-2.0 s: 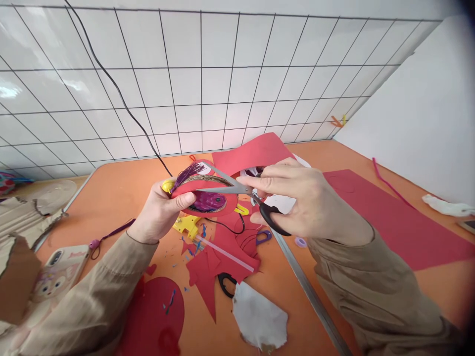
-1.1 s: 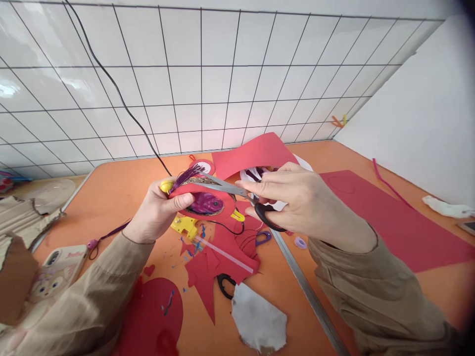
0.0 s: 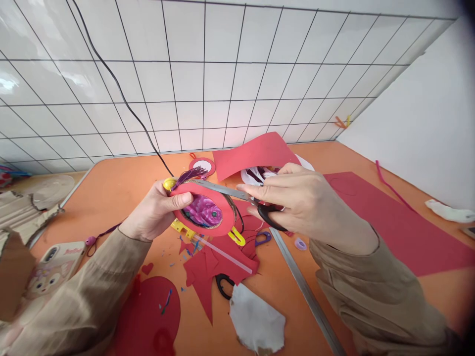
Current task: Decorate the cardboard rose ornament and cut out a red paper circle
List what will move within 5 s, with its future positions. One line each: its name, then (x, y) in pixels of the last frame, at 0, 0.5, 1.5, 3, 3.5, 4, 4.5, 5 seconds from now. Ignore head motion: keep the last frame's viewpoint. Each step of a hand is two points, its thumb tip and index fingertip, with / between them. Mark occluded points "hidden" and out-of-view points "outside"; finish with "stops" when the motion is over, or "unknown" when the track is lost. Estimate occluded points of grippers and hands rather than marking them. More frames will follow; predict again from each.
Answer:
red cardboard rose ornament with tassel: (203, 210) (201, 203) (200, 205) (193, 200) (190, 195) (189, 194) (184, 184) (184, 181)
black-handled scissors: (249, 199) (251, 192) (249, 198) (243, 198) (242, 192) (244, 191) (240, 190) (240, 187)
left hand: (198, 194)/(202, 178) (191, 190)/(194, 181) (191, 190)/(198, 171) (178, 188)/(182, 182) (176, 185)/(177, 179) (175, 184)/(177, 174) (168, 173)/(169, 163) (168, 173)/(165, 168)
right hand: (262, 192)/(241, 194) (246, 208)/(241, 196) (255, 198)/(238, 193) (241, 212)/(231, 194) (242, 194)/(232, 183) (237, 208)/(232, 191) (241, 197)/(231, 185) (242, 193)/(230, 183)

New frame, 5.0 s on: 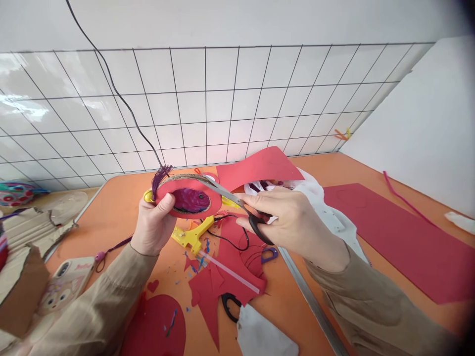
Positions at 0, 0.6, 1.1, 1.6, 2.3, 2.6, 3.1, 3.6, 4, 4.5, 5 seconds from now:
red cardboard rose ornament with tassel: (190, 199) (193, 203) (195, 204) (219, 234) (218, 235) (220, 232) (220, 227) (227, 235) (234, 209) (216, 197) (227, 221)
black-handled scissors: (242, 204) (245, 203) (246, 201) (243, 195) (243, 200) (247, 196) (250, 192) (251, 184) (253, 178) (279, 167) (257, 180)
left hand: (176, 192)/(173, 186) (181, 192)/(179, 188) (182, 191)/(180, 184) (219, 219)/(220, 214) (210, 208)/(210, 216) (210, 216)/(217, 213) (214, 218)/(219, 219) (201, 203)/(214, 224) (194, 193)/(224, 222) (212, 208)/(216, 212) (219, 223)/(222, 230)
right hand: (244, 209)/(232, 200) (252, 205)/(239, 201) (246, 207)/(240, 205) (230, 220)/(224, 194) (232, 231)/(222, 201) (236, 226)/(225, 197) (234, 222)/(229, 197) unknown

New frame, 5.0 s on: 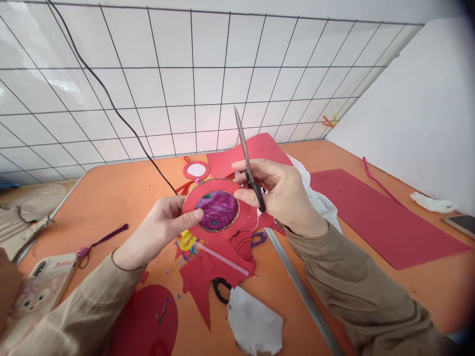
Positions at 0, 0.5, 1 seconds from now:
red cardboard rose ornament with tassel: (217, 209) (217, 213) (206, 211)
right hand: (229, 194)/(230, 170) (231, 199)/(231, 176) (240, 207)/(232, 174)

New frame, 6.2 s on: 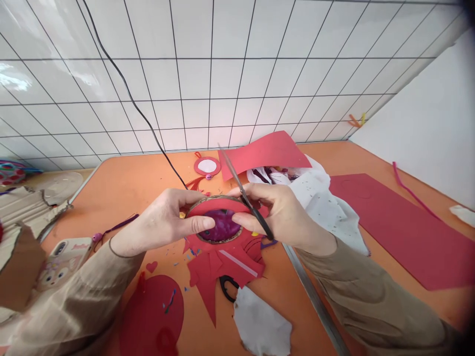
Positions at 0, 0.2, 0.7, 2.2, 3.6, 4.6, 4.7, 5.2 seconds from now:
red cardboard rose ornament with tassel: (220, 222) (222, 207) (223, 195) (209, 202) (209, 215) (206, 208) (207, 208) (206, 212)
black-handled scissors: (242, 190) (253, 180) (261, 172) (254, 198) (249, 209) stops
right hand: (229, 218)/(222, 202) (235, 206)/(230, 188) (235, 195)/(242, 184) (247, 230)/(234, 187) (242, 236)/(232, 208) (240, 236)/(234, 205) (239, 235)/(234, 207) (243, 226)/(241, 206)

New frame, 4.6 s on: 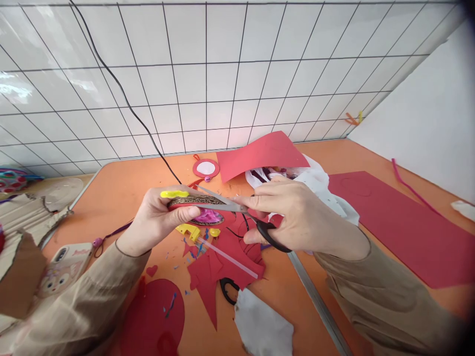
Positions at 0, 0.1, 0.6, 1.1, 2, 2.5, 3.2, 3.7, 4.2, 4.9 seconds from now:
red cardboard rose ornament with tassel: (203, 211) (203, 211) (203, 215) (202, 218) (199, 211) (198, 213) (198, 212) (199, 211) (198, 212) (199, 219)
left hand: (201, 209)/(209, 202) (201, 209)/(209, 202) (203, 209)/(208, 207) (203, 211)/(210, 209) (195, 204)/(201, 203) (196, 206)/(199, 204) (197, 204)/(202, 204) (197, 202)/(199, 205) (203, 210)/(208, 206) (206, 215)/(209, 213)
right hand: (237, 238)/(231, 207) (237, 237)/(232, 209) (240, 227)/(238, 208) (243, 221)/(239, 205) (242, 228)/(239, 206) (245, 225)/(254, 221) (248, 214)/(246, 208) (252, 206)/(260, 215) (244, 221)/(259, 218) (247, 211)/(248, 208)

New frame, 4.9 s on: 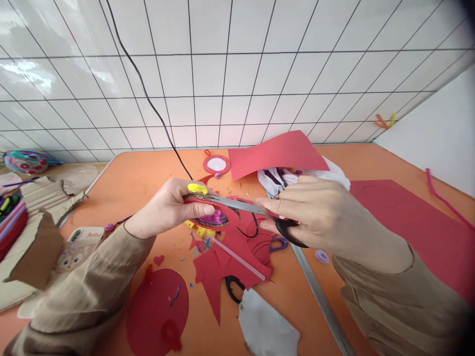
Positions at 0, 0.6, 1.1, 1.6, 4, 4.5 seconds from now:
left hand: (220, 211)/(222, 209) (222, 211)/(216, 214) (219, 214)/(213, 214) (223, 218)/(213, 219) (202, 203)/(209, 196) (210, 206)/(217, 201)
right hand: (262, 210)/(263, 207) (269, 207)/(275, 217) (265, 208)/(279, 220) (261, 212)/(269, 216) unknown

